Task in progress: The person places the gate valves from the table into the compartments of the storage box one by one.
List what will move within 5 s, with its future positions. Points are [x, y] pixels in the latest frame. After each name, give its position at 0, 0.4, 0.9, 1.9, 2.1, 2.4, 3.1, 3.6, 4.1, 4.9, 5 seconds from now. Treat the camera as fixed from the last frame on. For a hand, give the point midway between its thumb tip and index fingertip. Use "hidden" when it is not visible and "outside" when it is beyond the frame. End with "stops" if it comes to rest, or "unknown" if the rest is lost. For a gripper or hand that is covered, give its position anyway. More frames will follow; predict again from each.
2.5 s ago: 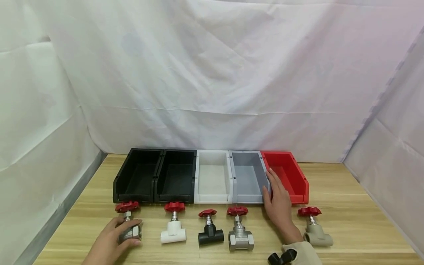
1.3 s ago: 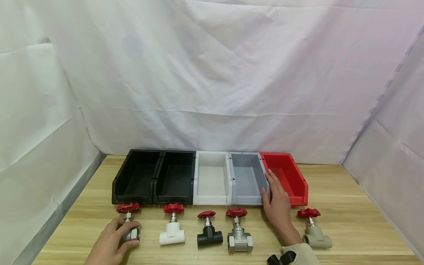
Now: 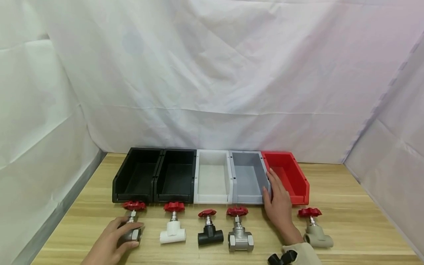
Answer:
silver metal gate valve with red handwheel: [132, 224] [132, 224] [132, 223] [130, 206] [129, 199] [130, 189] [133, 176] [140, 169] [146, 167] stops
left hand: [141, 237] [140, 238] [141, 238] [136, 219] [136, 212] [137, 202] [140, 186] [146, 178] stops

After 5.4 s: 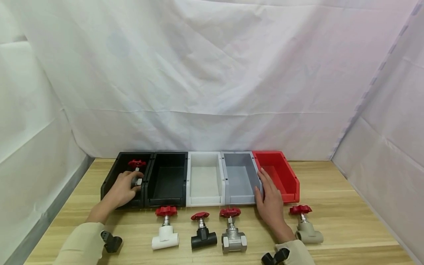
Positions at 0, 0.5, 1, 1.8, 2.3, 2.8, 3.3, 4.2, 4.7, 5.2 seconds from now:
left hand: [139, 183] [140, 183] [137, 177] [149, 205] [162, 219] [173, 234] [176, 243] stops

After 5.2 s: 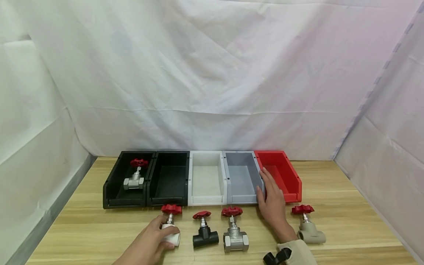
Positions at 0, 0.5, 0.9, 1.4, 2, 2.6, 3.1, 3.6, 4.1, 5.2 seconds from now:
white plastic gate valve with red handwheel: [170, 227] [170, 227] [171, 224] [169, 211] [169, 193] [171, 179] stops
left hand: [177, 244] [177, 245] [177, 242] [178, 226] [176, 205] [177, 189] stops

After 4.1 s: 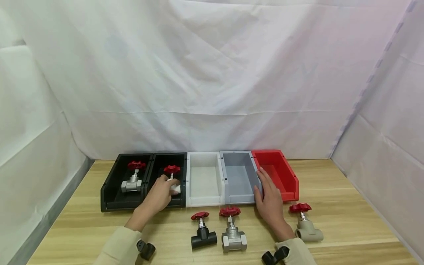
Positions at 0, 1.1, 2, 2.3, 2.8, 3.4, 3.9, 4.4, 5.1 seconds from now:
left hand: [174, 190] [174, 190] [175, 191] [175, 195] [187, 205] [198, 216] [205, 222] [208, 228] [213, 240]

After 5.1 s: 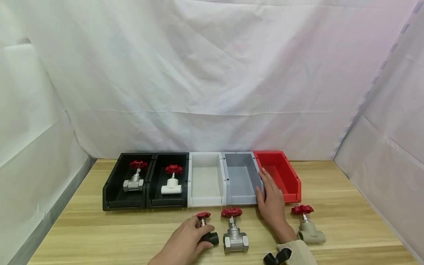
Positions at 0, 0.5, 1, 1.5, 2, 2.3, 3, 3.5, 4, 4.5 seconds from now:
black plastic gate valve with red handwheel: [204, 230] [203, 230] [204, 231] [204, 231] [204, 231] [205, 229] [206, 216] [208, 198] [205, 190] [209, 185]
left hand: [215, 241] [215, 246] [215, 247] [214, 247] [214, 246] [214, 244] [215, 227] [214, 209] [211, 199] [215, 193]

